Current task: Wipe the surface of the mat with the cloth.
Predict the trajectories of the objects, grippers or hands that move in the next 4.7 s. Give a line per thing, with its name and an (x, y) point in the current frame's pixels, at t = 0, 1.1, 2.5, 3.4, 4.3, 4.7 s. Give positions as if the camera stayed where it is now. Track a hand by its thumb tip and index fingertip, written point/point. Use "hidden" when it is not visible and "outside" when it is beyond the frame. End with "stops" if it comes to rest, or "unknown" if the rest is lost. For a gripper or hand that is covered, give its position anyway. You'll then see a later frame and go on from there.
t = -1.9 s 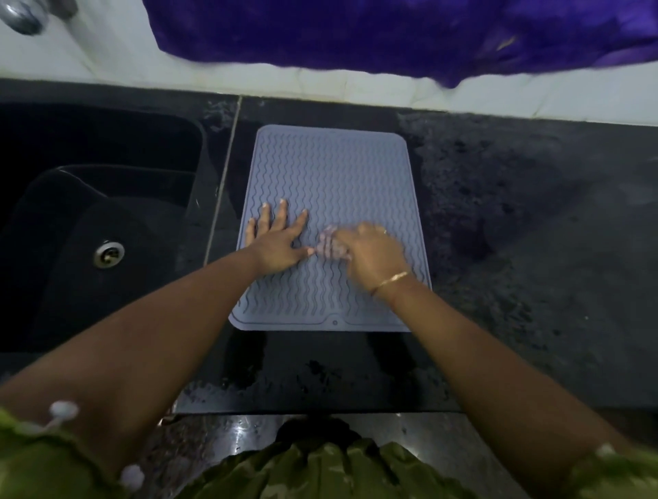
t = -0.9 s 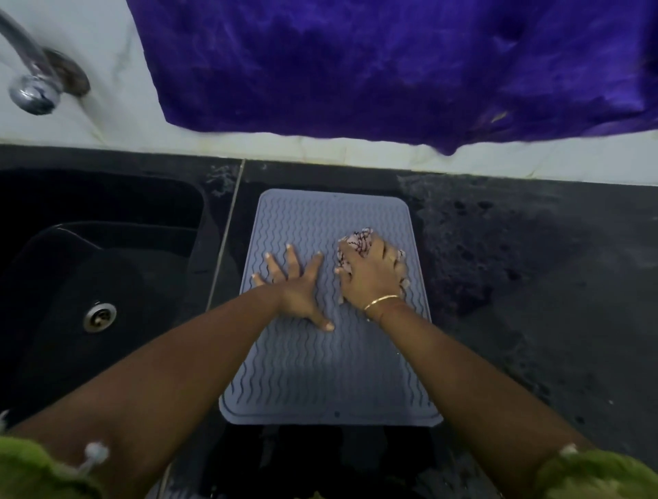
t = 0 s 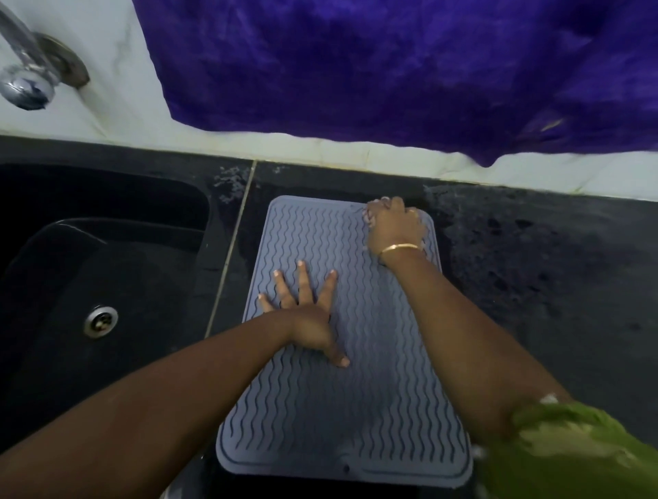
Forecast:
pink checkered cloth: (378, 212) (375, 273) (373, 380) (374, 406) (376, 211) (411, 225)
left hand: (345, 373)/(332, 273) (346, 373)/(333, 272) (354, 365)/(332, 280) (355, 360)/(332, 286) (346, 359)/(349, 252) (348, 360)/(351, 251)
right hand: (367, 245)/(372, 207) (376, 291)/(362, 264) (370, 410)/(355, 365) (361, 448)/(361, 395) (386, 193)/(375, 199) (360, 223)/(369, 198)

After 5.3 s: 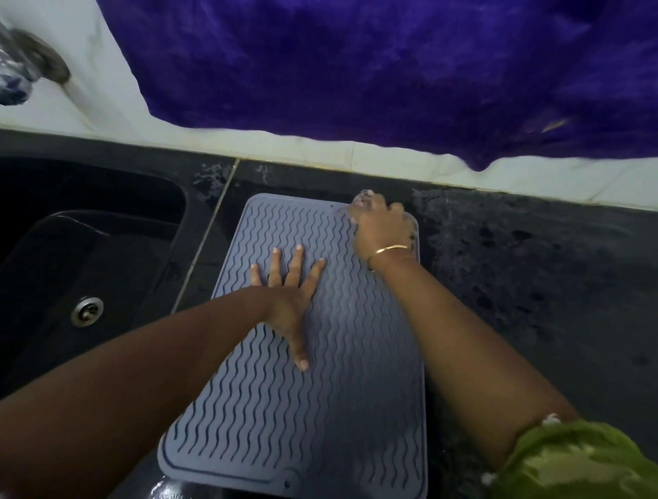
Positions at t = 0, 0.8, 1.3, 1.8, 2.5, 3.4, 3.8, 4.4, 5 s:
pink checkered cloth: (365, 203) (361, 210) (356, 269) (336, 428) (333, 437) (360, 332) (348, 440) (403, 210) (386, 217)
left hand: (301, 373)/(321, 258) (302, 371)/(322, 260) (309, 372)/(321, 266) (315, 361)/(317, 298) (313, 361)/(317, 298) (315, 363)/(317, 298) (315, 359)/(316, 298) (348, 318)/(343, 273) (347, 315)/(342, 271)
right hand: (362, 234)/(352, 210) (370, 236)/(352, 217) (364, 289)/(346, 267) outside/(325, 465) (353, 498)/(318, 466) (373, 351)/(350, 333) (355, 498)/(326, 464) (406, 228)/(406, 188) (395, 231)/(381, 204)

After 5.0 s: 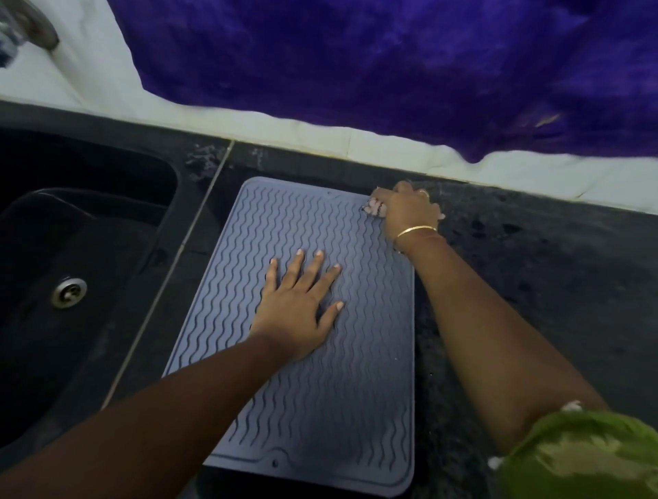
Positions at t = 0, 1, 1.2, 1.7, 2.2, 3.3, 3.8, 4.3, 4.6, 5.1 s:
pink checkered cloth: (380, 206) (362, 304) (377, 217) (347, 417) (371, 271) (402, 222) (392, 270) (390, 238) (382, 354) (382, 300)
left hand: (339, 299)/(335, 256) (339, 300)/(335, 257) (339, 299)/(335, 258) (328, 291)/(334, 259) (330, 292)/(334, 259) (352, 292)/(338, 261) stops
right hand: (388, 220)/(376, 193) (370, 320)/(366, 294) (390, 226)/(383, 206) (347, 445)/(347, 406) (383, 285)/(381, 257) (404, 185)/(424, 186) (378, 289)/(398, 257) (384, 241)/(400, 224) (365, 379)/(389, 334) (372, 316)/(395, 291)

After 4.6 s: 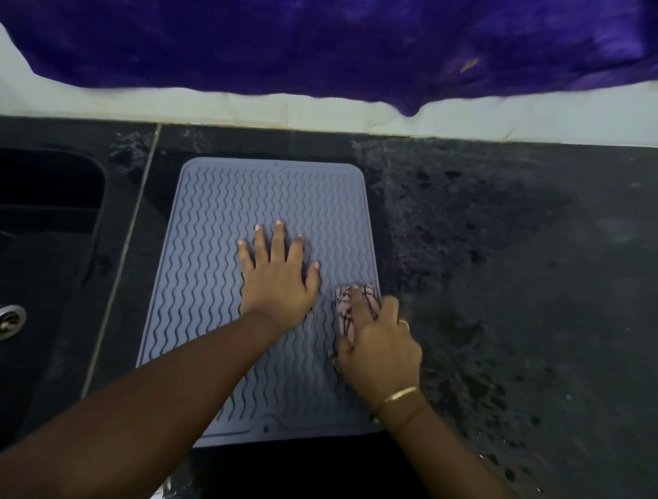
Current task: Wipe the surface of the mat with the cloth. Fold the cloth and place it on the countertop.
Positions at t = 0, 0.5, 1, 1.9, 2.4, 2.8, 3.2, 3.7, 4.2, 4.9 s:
pink checkered cloth: (353, 311) (345, 262) (348, 254) (376, 398) (372, 388) (422, 357) (475, 326) (499, 281) (493, 252) (500, 271)
left hand: (314, 261)/(296, 235) (314, 260)/(295, 233) (315, 260)/(298, 231) (299, 264)/(298, 249) (385, 345)/(393, 340) (403, 343)/(410, 324) (456, 307)/(447, 301) (459, 270)/(484, 258) (475, 246)/(488, 226) (458, 257)/(462, 214)
right hand: (341, 337)/(356, 291) (338, 278)/(356, 251) (350, 249)/(361, 231) (361, 377)/(364, 360) (344, 375)/(364, 307) (424, 330)/(410, 310) (471, 300)/(467, 281) (509, 280)/(512, 254) (531, 211)/(465, 225) (483, 276)/(490, 223)

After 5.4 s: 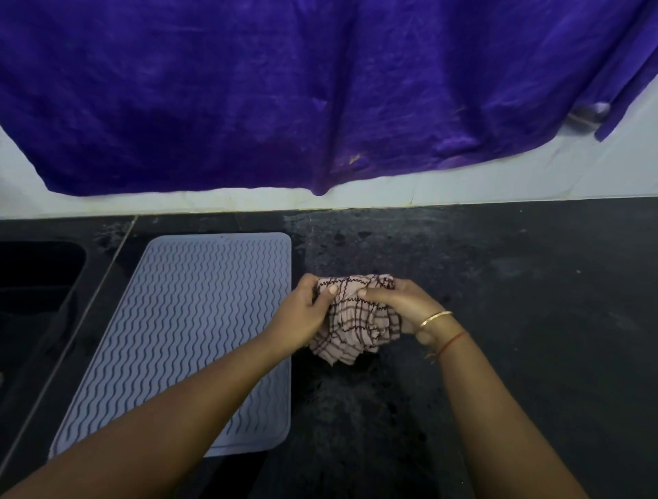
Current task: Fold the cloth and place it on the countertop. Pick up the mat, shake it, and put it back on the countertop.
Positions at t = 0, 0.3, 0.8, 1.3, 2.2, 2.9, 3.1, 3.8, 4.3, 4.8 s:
grey ribbed silicone mat: (198, 329) (198, 329) (198, 329) (198, 329) (194, 318) (152, 173) (127, 116) (155, 174) (132, 132) (101, 108)
pink checkered cloth: (353, 317) (344, 343) (338, 341) (290, 353) stops
left hand: (333, 285)/(326, 293) (333, 316)/(317, 294) (295, 339)/(295, 319) (172, 430)/(187, 390) (146, 377)/(157, 363) (3, 109)/(32, 92) outside outside/(16, 43) outside outside
right hand: (356, 295)/(354, 294) (352, 314)/(372, 304) (336, 335)/(345, 305) (186, 436)/(199, 379) (177, 385)/(191, 364) (166, 83)/(158, 81) outside (182, 57)/(157, 46) outside outside

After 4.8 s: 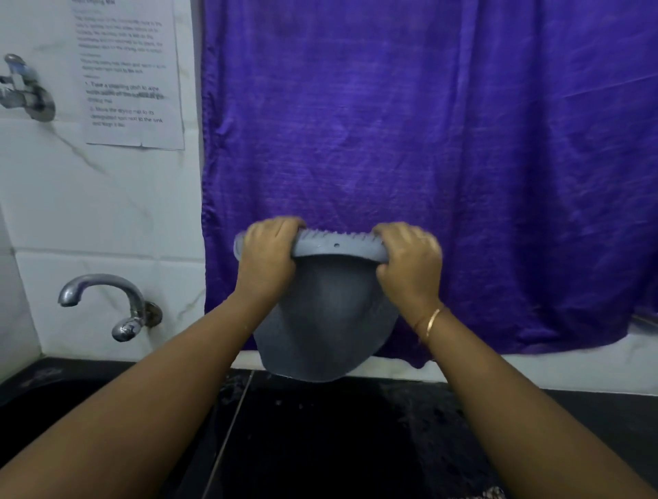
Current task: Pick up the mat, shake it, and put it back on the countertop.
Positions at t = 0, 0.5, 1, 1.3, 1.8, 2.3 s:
grey ribbed silicone mat: (327, 307) (347, 386) (323, 368) (325, 349) (316, 498) outside
left hand: (285, 245)/(298, 233) (280, 278)/(298, 273) (279, 279)/(294, 274) (274, 325)/(296, 313) outside outside
right hand: (392, 257)/(376, 237) (397, 292)/(378, 294) (389, 285)/(372, 289) (391, 333)/(373, 327) outside outside

